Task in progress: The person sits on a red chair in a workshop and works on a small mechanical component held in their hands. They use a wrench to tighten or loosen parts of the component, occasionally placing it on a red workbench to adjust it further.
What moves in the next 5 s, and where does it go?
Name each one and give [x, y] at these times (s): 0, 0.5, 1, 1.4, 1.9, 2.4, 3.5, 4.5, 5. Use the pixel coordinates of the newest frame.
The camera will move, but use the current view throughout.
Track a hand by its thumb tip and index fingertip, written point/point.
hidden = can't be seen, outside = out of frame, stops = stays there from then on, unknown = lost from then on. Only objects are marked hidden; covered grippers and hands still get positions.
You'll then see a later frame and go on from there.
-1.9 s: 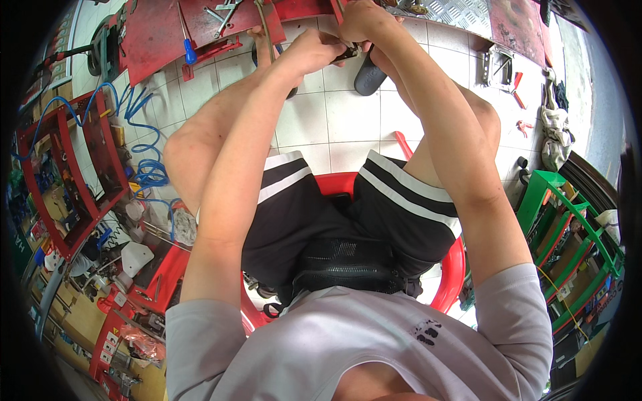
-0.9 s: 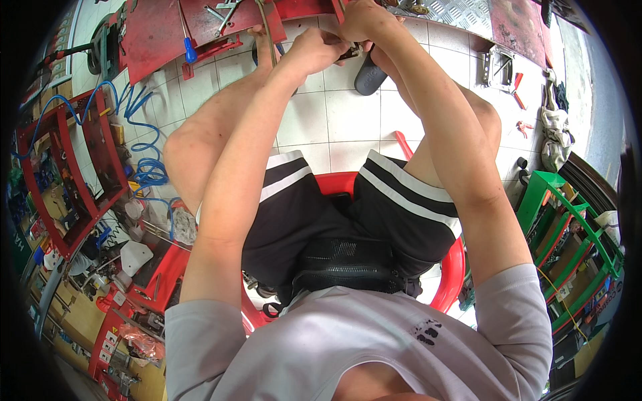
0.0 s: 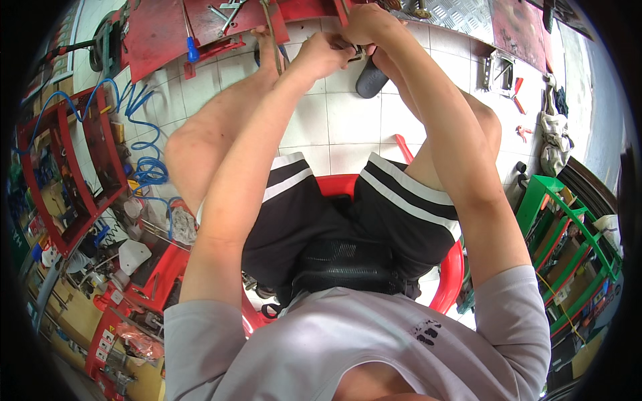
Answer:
left hand: [353, 51]/[353, 50] [357, 52]/[356, 53] [358, 52]/[356, 51] [357, 49]/[356, 50] [356, 51]/[354, 51] [357, 51]/[356, 53] [359, 60]/[356, 63] [351, 60]/[357, 50] [356, 69]/[361, 61]
right hand: [356, 35]/[358, 37] [351, 31]/[365, 41] [349, 30]/[365, 38] [357, 39]/[361, 41] [357, 37]/[359, 37] [359, 37]/[361, 36] [375, 50]/[376, 55] [382, 53]/[380, 58] [369, 44]/[369, 49]

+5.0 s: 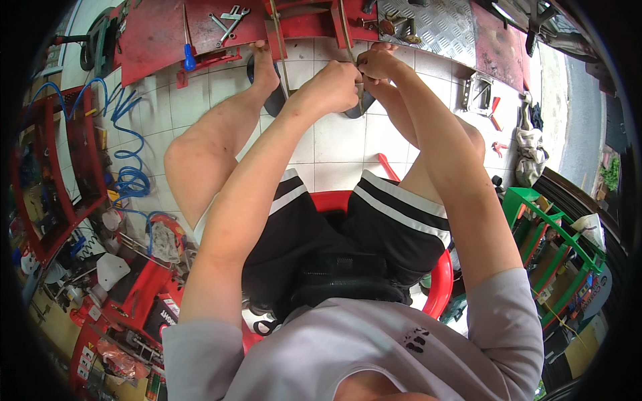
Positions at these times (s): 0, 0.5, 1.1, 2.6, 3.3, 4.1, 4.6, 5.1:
brass-coloured metal bracket: [358, 84] [320, 113] [362, 75] [413, 43] [204, 33] stops
curved flat metal arm: [349, 45] [307, 10] [307, 10] hidden hidden hidden hidden hidden
left hand: [354, 90]/[358, 83] [363, 119]/[367, 117] [368, 47]/[369, 45] [394, 27]/[403, 36] [199, 17]/[202, 21] [256, 18]/[260, 23] [300, 31]/[282, 32] [292, 61]/[288, 56]
right hand: [361, 67]/[360, 71] [371, 53]/[374, 57] [369, 30]/[367, 38] [423, 36]/[414, 38] [394, 21]/[393, 25] [378, 29]/[371, 26] [356, 4]/[356, 1] outside

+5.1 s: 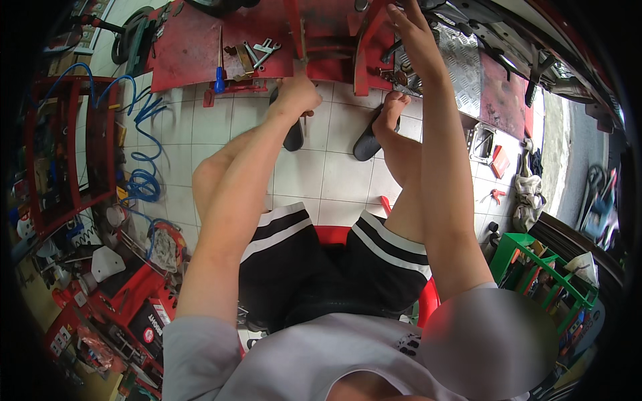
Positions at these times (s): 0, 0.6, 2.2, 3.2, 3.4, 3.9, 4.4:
curved flat metal arm: hidden hidden [367, 46] [366, 118] [367, 119] [367, 119] [363, 85]
curved flat metal arm: [302, 88] [305, 98] [306, 65] stops
left hand: [315, 104]/[312, 99] [305, 126]/[305, 112] [377, 57]/[359, 46] [371, 113]/[360, 95] [374, 114]/[361, 97] [375, 101]/[363, 79] [384, 79]/[369, 60]
right hand: [395, 6]/outside [404, 14]/[400, 1] [390, 56]/[380, 43] [385, 52]/[385, 49] [384, 55]/[385, 54] [386, 54]/[384, 53] [370, 60]/[375, 53]

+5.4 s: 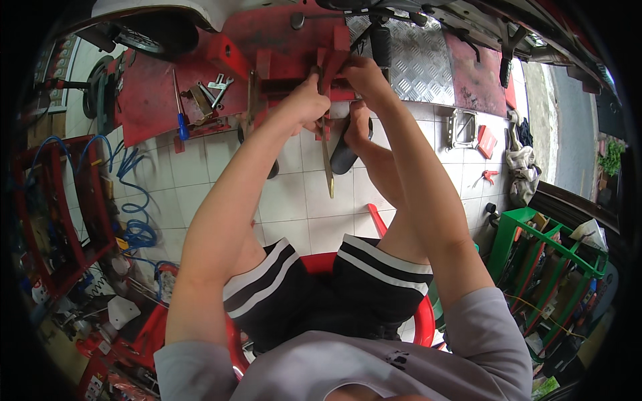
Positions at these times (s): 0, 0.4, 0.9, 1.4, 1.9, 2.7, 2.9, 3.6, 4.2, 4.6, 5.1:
right hand: [339, 71]/[331, 63] [340, 62]/[331, 61] [341, 58]/[332, 59] [340, 57]/[330, 60] [340, 55]/[330, 59] [333, 71]/[334, 65] [333, 69]/[333, 63] [337, 63]/[335, 60] [341, 66]/[338, 61] [355, 89]/[353, 87] [333, 91]/[325, 84]

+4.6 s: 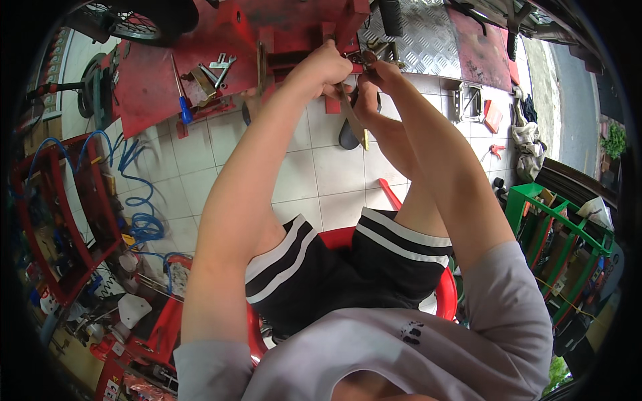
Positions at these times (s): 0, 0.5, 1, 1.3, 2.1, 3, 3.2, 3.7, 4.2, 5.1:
curved flat metal arm: [345, 102] [347, 99] [331, 88] [308, 99] [310, 78] [298, 76] [295, 79] [308, 85] [301, 115] [348, 82]
small silver bolt: hidden hidden hidden hidden [308, 67] [302, 51] [304, 51] [302, 67] [288, 94] [203, 58]
left hand: [342, 71]/[333, 46] [338, 70]/[338, 48] [338, 68]/[337, 46] [317, 68]/[305, 41] [316, 81]/[313, 68] [292, 61]/[293, 49] [292, 63]/[296, 45] [290, 74]/[294, 64] [277, 91]/[286, 79] [200, 61]/[210, 43]
right hand: [368, 63]/[364, 62] [350, 62]/[340, 55] [338, 53]/[343, 36] [333, 60]/[333, 65] [310, 61]/[296, 72] [308, 56]/[304, 53] [307, 58]/[304, 62] [302, 74]/[304, 89] [267, 132]/[291, 116] [280, 110]/[283, 95]

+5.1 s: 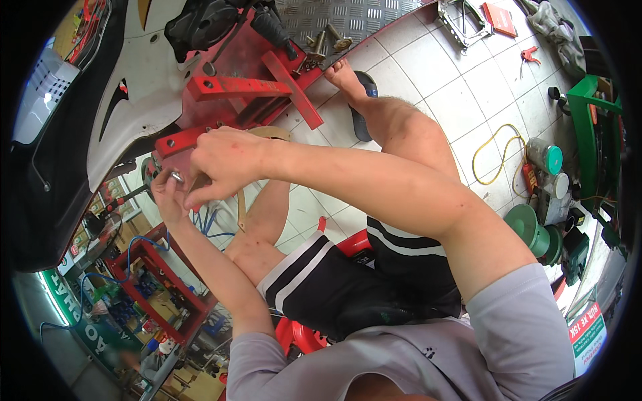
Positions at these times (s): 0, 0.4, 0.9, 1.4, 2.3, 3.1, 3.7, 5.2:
curved flat metal arm: [246, 138] [302, 162] [307, 160] [329, 173] [337, 169] [247, 300] [201, 188] [190, 242]
small silver bolt: [177, 177] [286, 108] hidden hidden hidden hidden hidden hidden
left hand: [176, 180]/[174, 167] [293, 112]/[291, 105] [320, 81]/[308, 80] [354, 137]/[356, 146] [319, 140]/[323, 140] [241, 234]/[252, 221] [195, 193]/[195, 188] [220, 271]/[217, 263]
right hand: [197, 206]/[210, 183] [288, 228]/[276, 215] [288, 225]/[288, 215] [333, 243]/[335, 226] [282, 185]/[289, 172] [280, 162]/[294, 149] [286, 146]/[304, 134] [311, 175]/[327, 162]

